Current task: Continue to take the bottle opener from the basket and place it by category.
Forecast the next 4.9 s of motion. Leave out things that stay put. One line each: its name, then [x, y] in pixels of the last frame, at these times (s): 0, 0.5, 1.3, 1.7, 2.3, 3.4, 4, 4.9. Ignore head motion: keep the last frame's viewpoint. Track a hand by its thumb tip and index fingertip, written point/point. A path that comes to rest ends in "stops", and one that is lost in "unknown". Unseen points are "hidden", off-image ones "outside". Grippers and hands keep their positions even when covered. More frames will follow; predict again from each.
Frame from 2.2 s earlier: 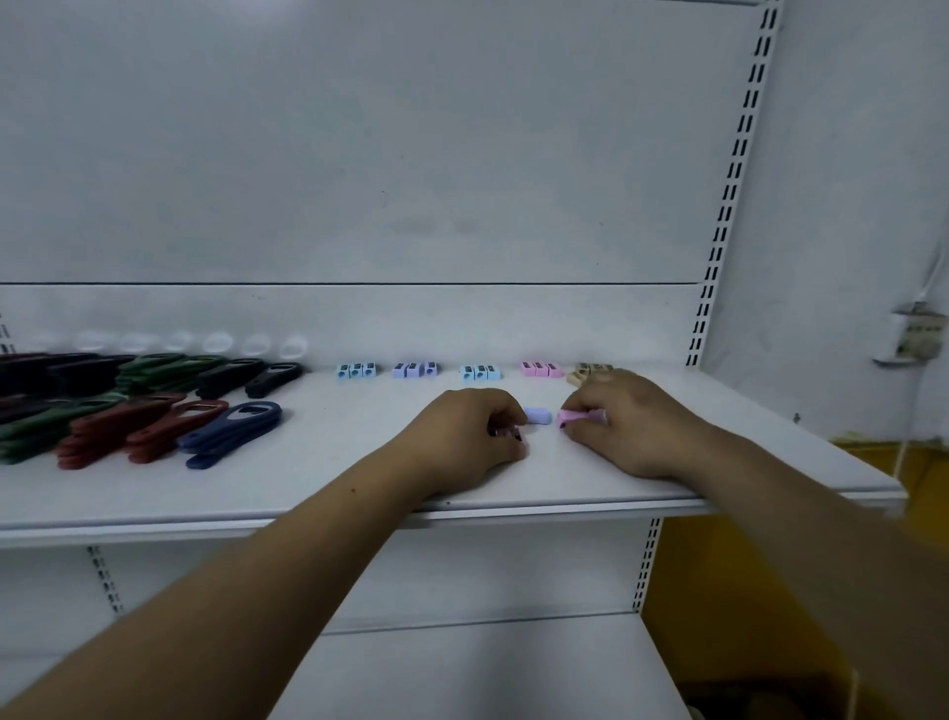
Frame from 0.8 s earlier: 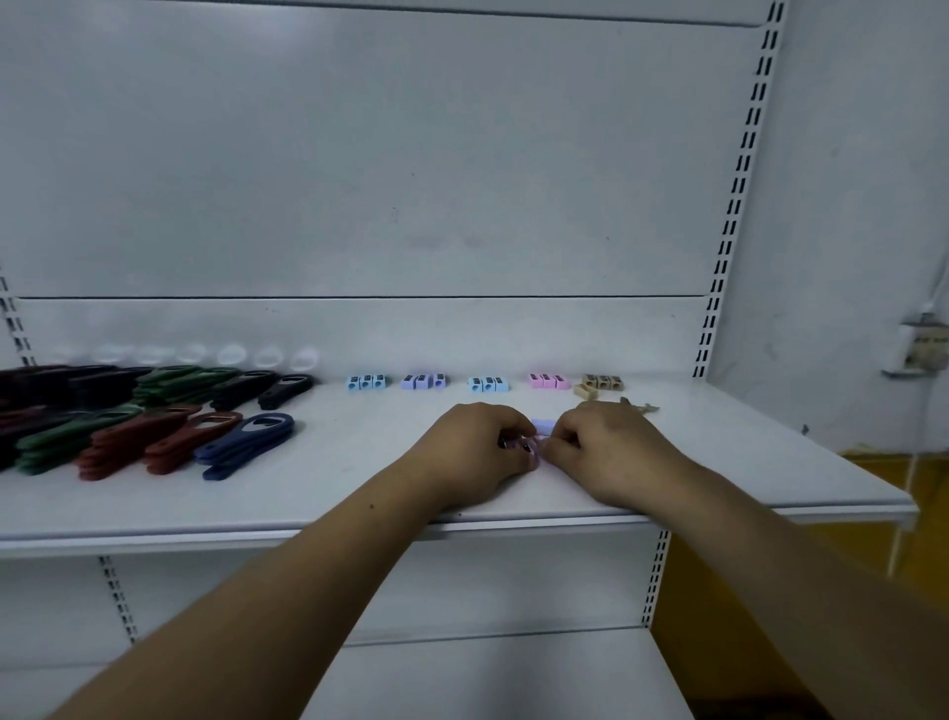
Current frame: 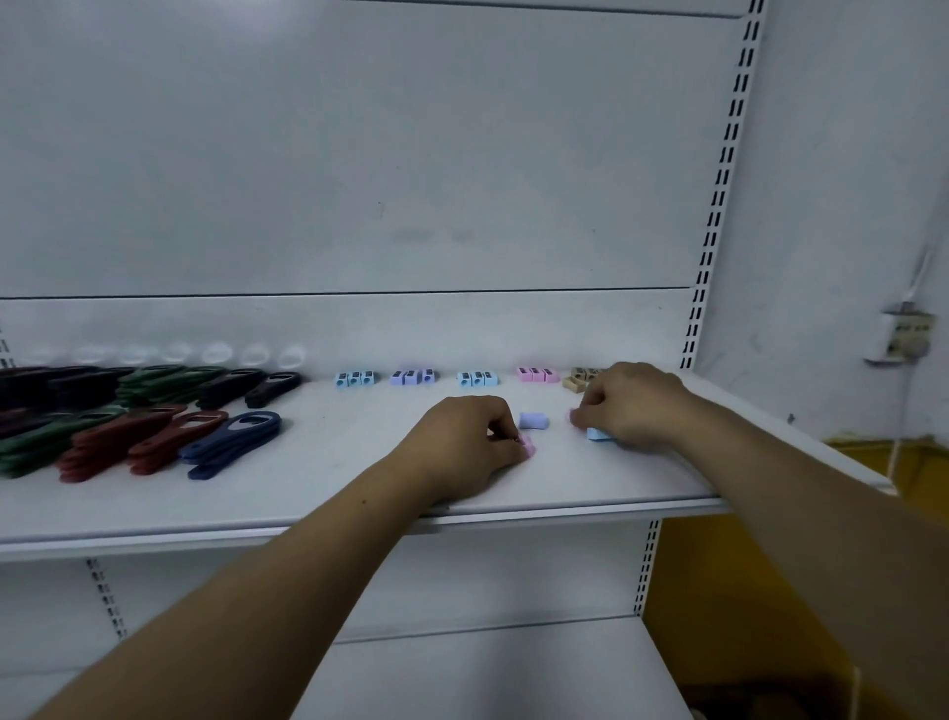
pink pencil sharpener: [526, 445] [524, 445] [521, 446] [524, 447] [470, 438] stops
pink pencil sharpener: [570, 421] [554, 428] [550, 444] [539, 448] [488, 436] stops
purple pencil sharpener: [534, 422] [534, 422] [534, 422] [534, 422] [534, 422] [539, 422] [547, 433] [560, 451]
purple pencil sharpener: hidden hidden hidden hidden hidden hidden [615, 414] [592, 448]
light blue pencil sharpener: [598, 435] hidden hidden hidden [584, 433] [569, 429] [580, 430] [580, 430]
left hand: [531, 434]/[514, 438] [528, 436]/[512, 434] [525, 437]/[514, 436] [524, 440]/[514, 434] [448, 425]/[467, 417] [550, 440]/[539, 431] [550, 420]/[554, 421] [562, 446]/[562, 443]
right hand: [567, 413]/[586, 421] [543, 427]/[539, 411] [548, 421]/[558, 426] [548, 433]/[529, 435] [594, 419]/[578, 414] [562, 427]/[561, 422] [600, 427]/[591, 388] [584, 458]/[580, 421]

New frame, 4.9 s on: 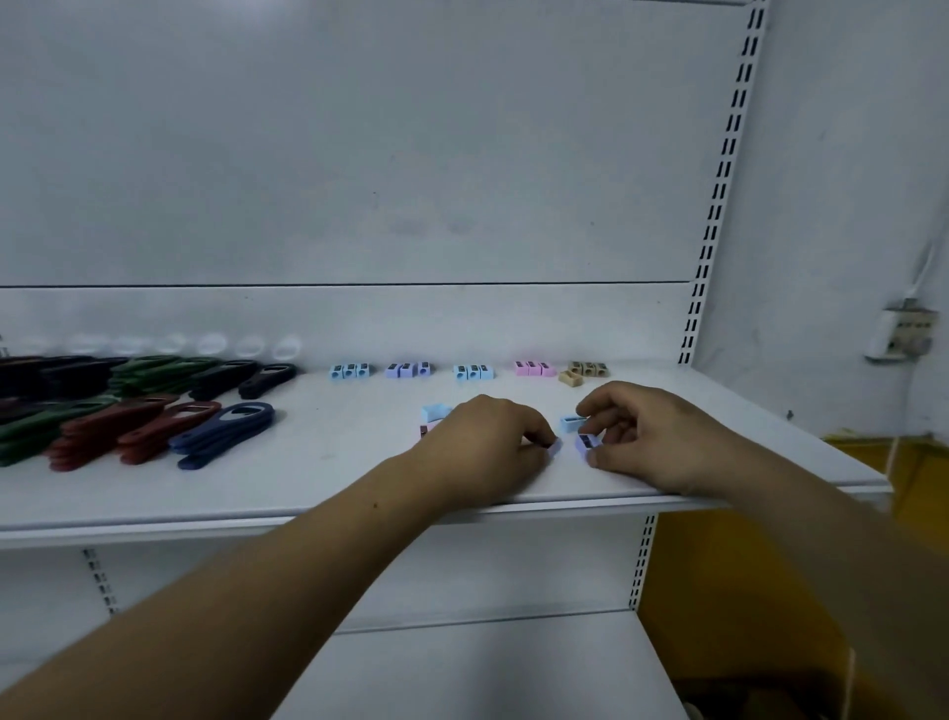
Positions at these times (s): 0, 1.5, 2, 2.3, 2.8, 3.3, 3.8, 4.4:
purple pencil sharpener: [553, 445] [536, 455] [536, 455] [536, 455] [536, 455] [535, 454] [532, 440] [518, 419]
purple pencil sharpener: [586, 442] [554, 456] [554, 456] [554, 456] [554, 456] [551, 459] [543, 435] [529, 413]
light blue pencil sharpener: [571, 425] [550, 395] [405, 458] [396, 462] [375, 457] [377, 457] [384, 443] [388, 423]
light blue pencil sharpener: [437, 413] [390, 437] [359, 452] [359, 447] [348, 459] [350, 456] [370, 439] hidden
left hand: [555, 440]/[556, 438] [397, 443]/[405, 420] [368, 456]/[387, 427] [368, 446]/[385, 439] [353, 459]/[358, 448] [379, 468]/[401, 421] [381, 443]/[396, 429] [381, 427]/[400, 401]
right hand: [578, 453]/[574, 415] [552, 399]/[545, 389] [380, 462]/[394, 449] [382, 459]/[396, 457] [373, 450]/[369, 448] [519, 444]/[504, 382] [527, 446]/[509, 429] [515, 426]/[503, 403]

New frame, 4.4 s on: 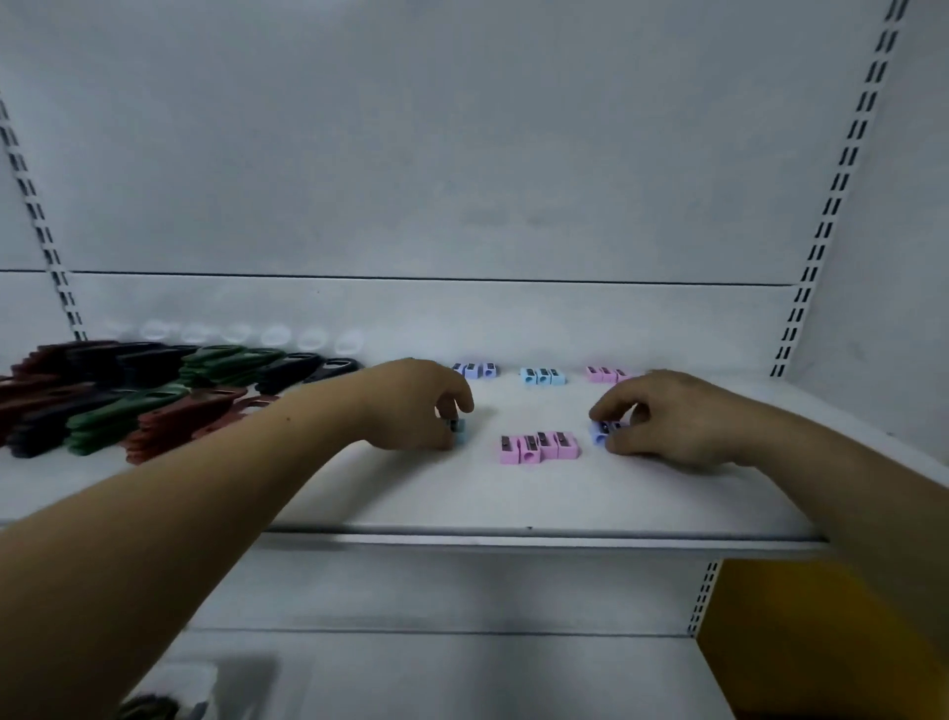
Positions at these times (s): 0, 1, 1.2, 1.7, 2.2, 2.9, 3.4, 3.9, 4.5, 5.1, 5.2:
pink pencil sharpener: [546, 445] [546, 445] [546, 445] [546, 445] [546, 445] [546, 445] [546, 445] [550, 433] [585, 413] [620, 394] [620, 394]
pair of pink pencil sharpeners: [519, 450] [519, 450] [519, 450] [519, 450] [519, 450] [519, 450] [519, 450] [521, 440] [574, 411] [582, 413] [582, 413]
purple pencil sharpener: [601, 434] [618, 418] [618, 418] [700, 372] [538, 411] [465, 399] [459, 382] stops
purple pencil sharpener: [614, 428] [631, 413] [629, 411] [711, 368] [547, 405] [503, 391] [472, 382] stops
light blue pencil sharpener: [458, 429] [504, 405] [481, 404] [505, 407] [449, 405] [431, 404] [432, 404] [447, 401] stops
left hand: [454, 434]/[472, 406] [499, 408]/[512, 390] [475, 410]/[490, 390] [503, 406]/[509, 396] [442, 404]/[452, 391] [425, 400]/[434, 390] [428, 401]/[438, 392] [444, 397]/[452, 392] stops
right hand: [600, 441]/[584, 415] [621, 422]/[612, 413] [626, 420]/[614, 408] [701, 382]/[694, 373] [544, 413]/[530, 398] [463, 396]/[462, 388] [467, 385]/[465, 375] [508, 447]/[506, 431] [573, 406]/[573, 388] [612, 368]/[583, 361] [607, 355]/[580, 348]

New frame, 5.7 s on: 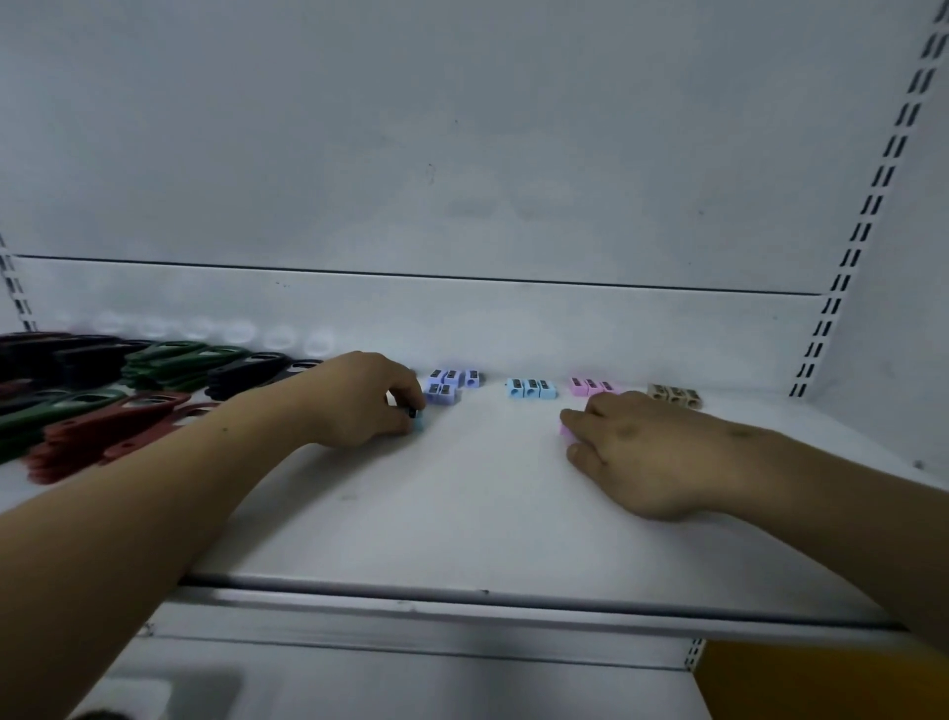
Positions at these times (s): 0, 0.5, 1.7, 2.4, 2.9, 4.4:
pair of pink pencil sharpeners: [568, 432] [578, 406] [589, 403] stops
light blue pencil sharpener: [417, 419] [416, 418] hidden hidden [393, 386] [393, 386]
small olive-brown scrap: [724, 437] [724, 437] [724, 437] [717, 447] [712, 454] hidden
left hand: [413, 412]/[427, 405] [412, 410]/[426, 403] [426, 431]/[406, 414] [443, 405]/[433, 370] [662, 495]/[631, 456] [523, 492]/[489, 488]
right hand: [571, 444]/[572, 437] [579, 414]/[577, 403] [453, 456]/[446, 414] [512, 418]/[505, 380] [714, 446]/[702, 450] [674, 410]/[675, 408]

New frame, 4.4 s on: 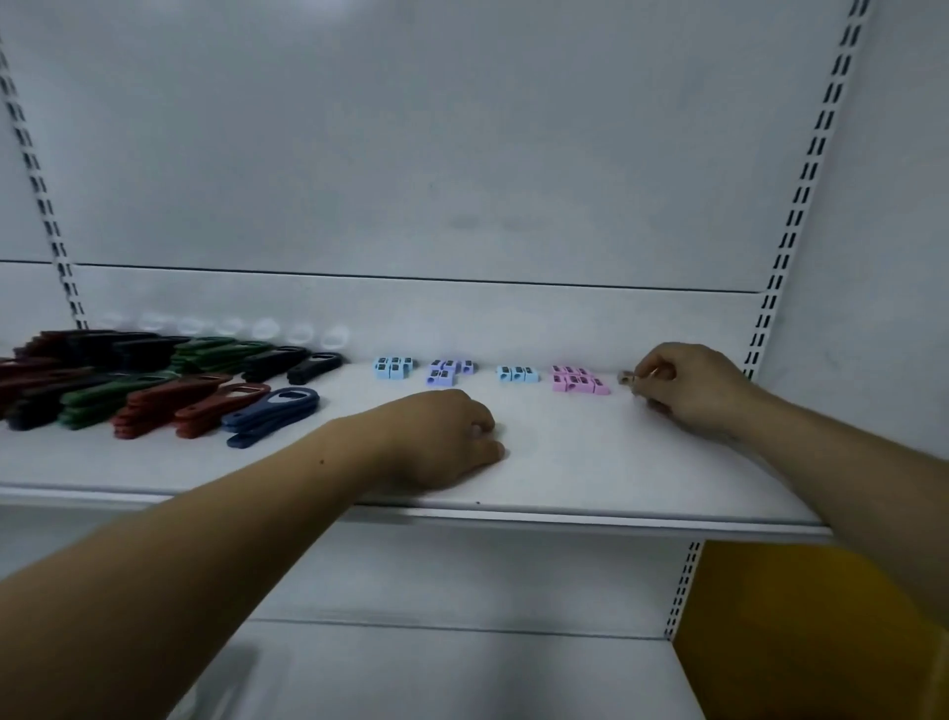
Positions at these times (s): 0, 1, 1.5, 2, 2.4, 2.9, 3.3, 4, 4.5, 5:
tan pencil sharpener: [632, 382] [681, 420] [702, 408] [681, 393] [673, 387] [663, 381] hidden hidden hidden hidden
bunch of colored bottle openers: hidden hidden hidden hidden hidden hidden [121, 713] [121, 713] [121, 713] outside
left hand: [508, 442]/[481, 445] [576, 437]/[556, 435] [633, 456]/[610, 413] [633, 456]/[612, 412] [633, 456]/[612, 412] [623, 445]/[599, 407] [345, 468]/[342, 399] outside outside outside/[73, 707]
right hand: [634, 385]/[634, 383] [670, 393]/[651, 400] [700, 393]/[678, 390] [675, 385]/[677, 384] [651, 379]/[628, 363] [658, 370]/[652, 345] [408, 351]/[414, 316] outside outside/[78, 671] outside/[127, 700]

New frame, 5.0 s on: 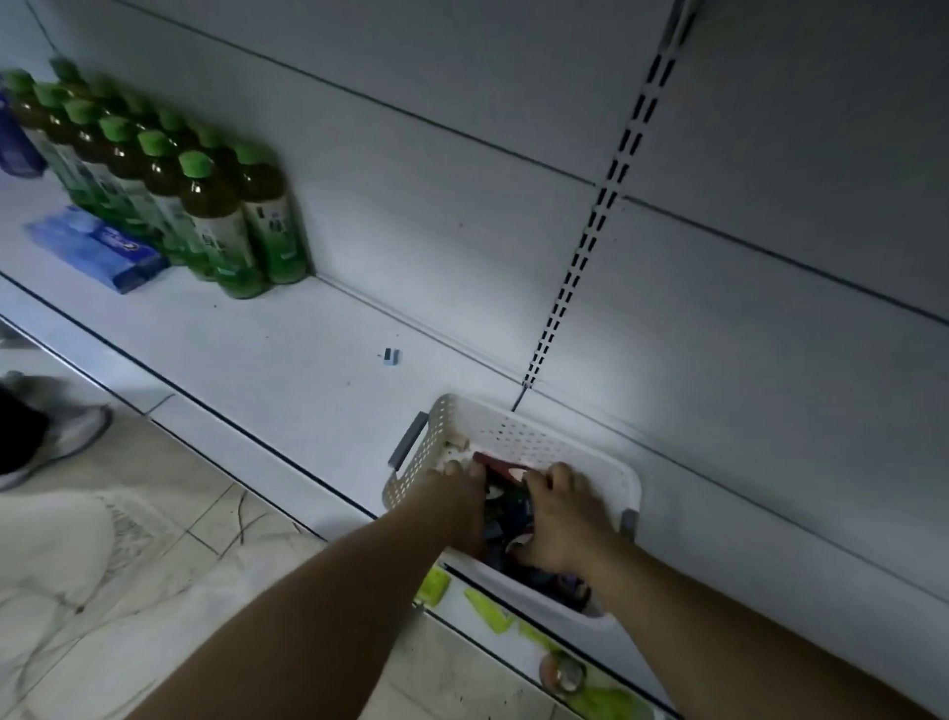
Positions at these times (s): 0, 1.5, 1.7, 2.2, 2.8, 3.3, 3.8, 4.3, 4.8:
bunch of colored bottle openers: [504, 497] [505, 486] [505, 480] [520, 494] [504, 494] [502, 493] [511, 505] [522, 503] [527, 487]
left hand: [494, 553]/[479, 461] [399, 370]/[390, 333] [392, 365]/[392, 341] [491, 460]/[503, 448] [482, 529]/[490, 442] [496, 538]/[500, 441] [498, 548]/[502, 466] [512, 530]/[513, 478] [500, 479]/[509, 465]
right hand: [510, 548]/[527, 478] [511, 542]/[514, 449] [509, 537]/[514, 450] [512, 535]/[520, 470] [491, 539]/[513, 450] [486, 534]/[512, 446] [498, 540]/[517, 462] [531, 503]/[519, 469] [523, 479]/[518, 447]

